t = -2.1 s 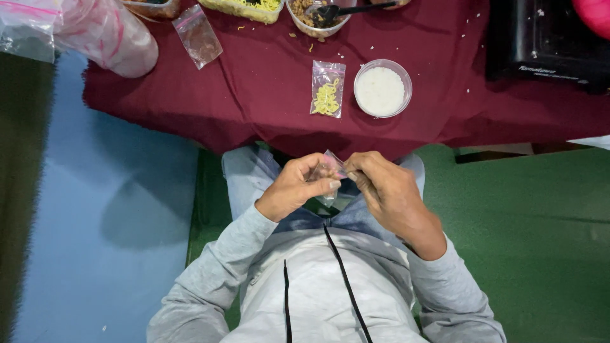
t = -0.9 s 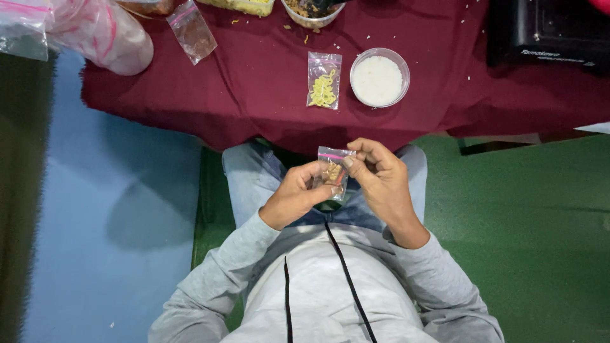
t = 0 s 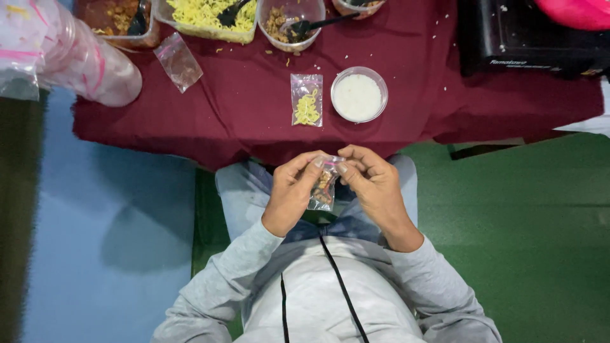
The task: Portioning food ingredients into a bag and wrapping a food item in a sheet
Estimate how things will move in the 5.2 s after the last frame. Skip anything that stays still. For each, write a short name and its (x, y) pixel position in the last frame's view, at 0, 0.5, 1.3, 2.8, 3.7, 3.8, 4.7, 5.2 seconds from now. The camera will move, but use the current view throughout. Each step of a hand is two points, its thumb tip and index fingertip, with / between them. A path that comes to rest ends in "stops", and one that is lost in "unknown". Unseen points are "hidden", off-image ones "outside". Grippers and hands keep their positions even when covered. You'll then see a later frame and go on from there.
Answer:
small zip bag of brown food: (324, 183) (318, 181) (279, 130) (276, 93) stops
left hand: (324, 159)/(331, 154) (314, 157)/(324, 158) (270, 116)/(277, 118) (284, 115)/(275, 103) (263, 209)/(255, 197) (262, 210)/(252, 198) (268, 195)/(234, 169) (263, 193)/(237, 176)
right hand: (339, 166)/(340, 152) (336, 165)/(339, 151) (331, 176)/(328, 163) (315, 209)/(312, 204) (357, 192)/(366, 186) (370, 193)/(383, 174) (375, 179)/(409, 162) (373, 175)/(393, 160)

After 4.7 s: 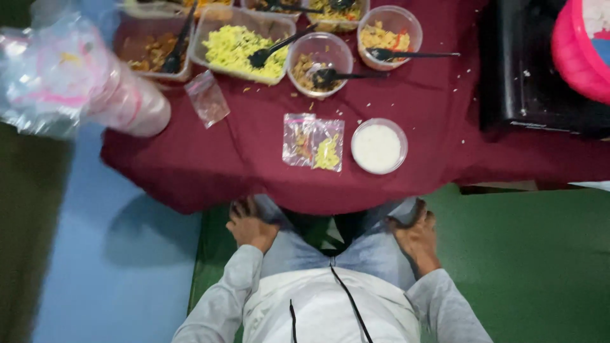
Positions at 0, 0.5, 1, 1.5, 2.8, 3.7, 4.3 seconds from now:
small zip bag of yellow noodles: (328, 145) (328, 145) (328, 145) (328, 145) (330, 144) (306, 147) (306, 161)
left hand: (279, 225)/(248, 196) (273, 220)/(249, 201) (274, 215)/(259, 206) (252, 213)/(236, 219) (282, 181)/(280, 153) (281, 169)/(285, 150) (284, 170)/(290, 160)
right hand: (387, 219)/(421, 204) (385, 214)/(405, 199) (381, 241)/(390, 227) (377, 227)/(388, 226) (310, 157)/(337, 151) (311, 139)/(327, 140) (312, 141)/(316, 145)

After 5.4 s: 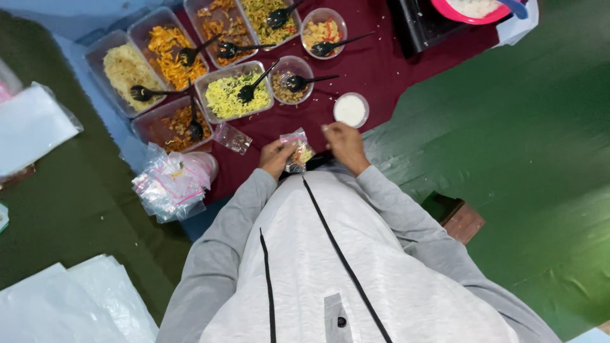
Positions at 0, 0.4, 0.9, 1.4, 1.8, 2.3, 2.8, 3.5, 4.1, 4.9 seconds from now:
small zip bag of brown food: (295, 151) (292, 154) (291, 154) (293, 157) (289, 165) (285, 169) (251, 194) outside outside outside
small zip bag of yellow noodles: (301, 152) (299, 155) (299, 156) (300, 159) (297, 163) (293, 164) (263, 178) outside (166, 342) outside
clear plastic rice cup: (351, 111) (351, 112) (344, 113) (343, 121) (345, 137) (312, 146) (276, 156) (187, 271) outside outside
round portion of white rice: (350, 111) (350, 112) (343, 113) (342, 121) (344, 137) (310, 145) (274, 156) (187, 269) outside outside
left hand: (298, 143)/(296, 140) (295, 147)/(294, 145) (293, 149)/(292, 148) (296, 151)/(294, 150) (299, 160)/(297, 157) (287, 162)/(287, 157) (248, 186)/(250, 179) outside outside outside
right hand: (322, 129)/(322, 130) (369, 108)/(369, 107) (356, 114)/(357, 116) (356, 121)/(357, 120) (357, 131)/(348, 117) (334, 111)/(307, 119) (278, 117)/(257, 128) (168, 230)/(172, 231) (82, 313)/(102, 324) outside

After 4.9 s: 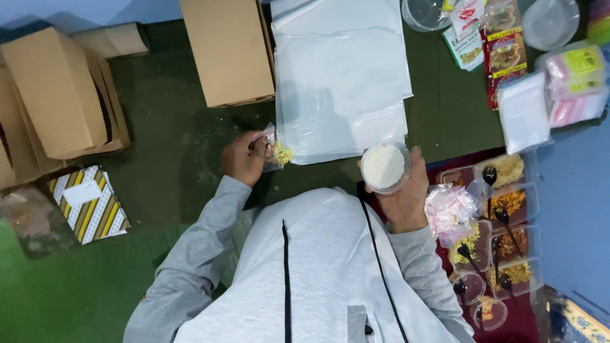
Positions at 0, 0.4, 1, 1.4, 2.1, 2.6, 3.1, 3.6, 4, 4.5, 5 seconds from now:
small zip bag of brown food: (269, 151) (268, 147) (331, 145) (397, 117) (408, 112) stops
small zip bag of yellow noodles: (279, 152) (279, 151) (334, 146) (397, 121) (413, 120) stops
clear plastic rice cup: (385, 167) (388, 164) (455, 166) (470, 182) (476, 169) (471, 164) (428, 141) (375, 97) (374, 89) (377, 83) (337, 86)
round portion of white rice: (383, 166) (386, 163) (448, 164) (457, 179) (461, 168) (458, 162) (419, 139) (374, 96) (373, 89) (376, 83) (337, 86)
left hand: (264, 140)/(263, 135) (264, 138)/(263, 133) (325, 130)/(328, 122) (401, 108)/(400, 105) (403, 108)/(395, 96) (388, 122)/(389, 98) (295, 145)/(274, 126) (293, 141)/(276, 127) (299, 143)/(283, 128) (292, 140)/(272, 125) (286, 140)/(273, 127)
right hand: (419, 146)/(382, 146) (422, 142)/(384, 144) (498, 153)/(455, 147) (517, 170)/(478, 167) (522, 156)/(481, 152) (516, 150)/(475, 143) (465, 124)/(429, 119) (405, 79)/(376, 82) (403, 71)/(377, 73) (402, 67)/(391, 61) (323, 98)/(325, 68)

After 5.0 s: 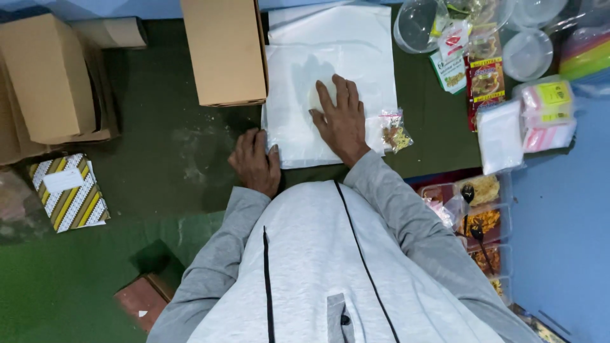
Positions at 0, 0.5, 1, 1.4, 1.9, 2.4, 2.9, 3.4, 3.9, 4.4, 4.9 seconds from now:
left hand: (276, 145)/(265, 132) (274, 143)/(266, 131) (279, 142)/(264, 127) (316, 143)/(304, 117) (316, 143)/(297, 115) (310, 139)/(296, 116) stops
right hand: (315, 109)/(319, 81) (316, 110)/(327, 77) (318, 117)/(323, 79) (317, 116)/(322, 77) (319, 118)/(333, 76) (323, 110)/(333, 87) (333, 119)/(340, 97) (326, 106)/(351, 75) (317, 106)/(325, 85) (326, 106)/(332, 91) (316, 116)/(335, 77)

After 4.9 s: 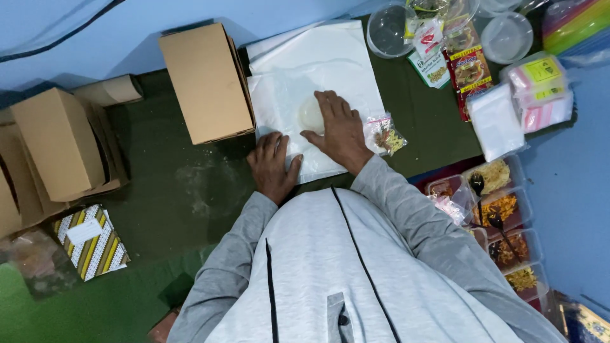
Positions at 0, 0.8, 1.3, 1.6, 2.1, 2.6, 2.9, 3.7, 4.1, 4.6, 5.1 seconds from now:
small zip bag of brown food: (383, 135) (383, 135) (383, 135) (383, 135) (383, 135) (385, 134) (394, 134) (403, 122) (405, 128) stops
small zip bag of yellow noodles: (394, 140) (394, 140) (394, 140) (394, 140) (393, 141) (393, 142) (399, 140) (413, 120) (413, 131) stops
clear plastic rice cup: (316, 113) (400, 87) (423, 86) (427, 93) stops
left hand: (301, 154)/(287, 137) (301, 155)/(287, 136) (302, 154)/(288, 137) (299, 156)/(288, 139) (304, 155)/(289, 137) (304, 155)/(289, 138) (303, 155)/(289, 138) (304, 154)/(289, 137) (301, 153)/(286, 137) (320, 177)/(295, 147) (286, 156)/(291, 148)
right hand: (306, 132)/(317, 93) (446, 77)/(400, 78) (433, 83)/(431, 88) (438, 81)/(438, 102) (392, 121)/(387, 101) (396, 125)/(393, 119) (414, 128)/(410, 127) (385, 138)/(388, 126) (360, 163)/(358, 155) (366, 151)/(365, 150) (361, 137)/(365, 122)

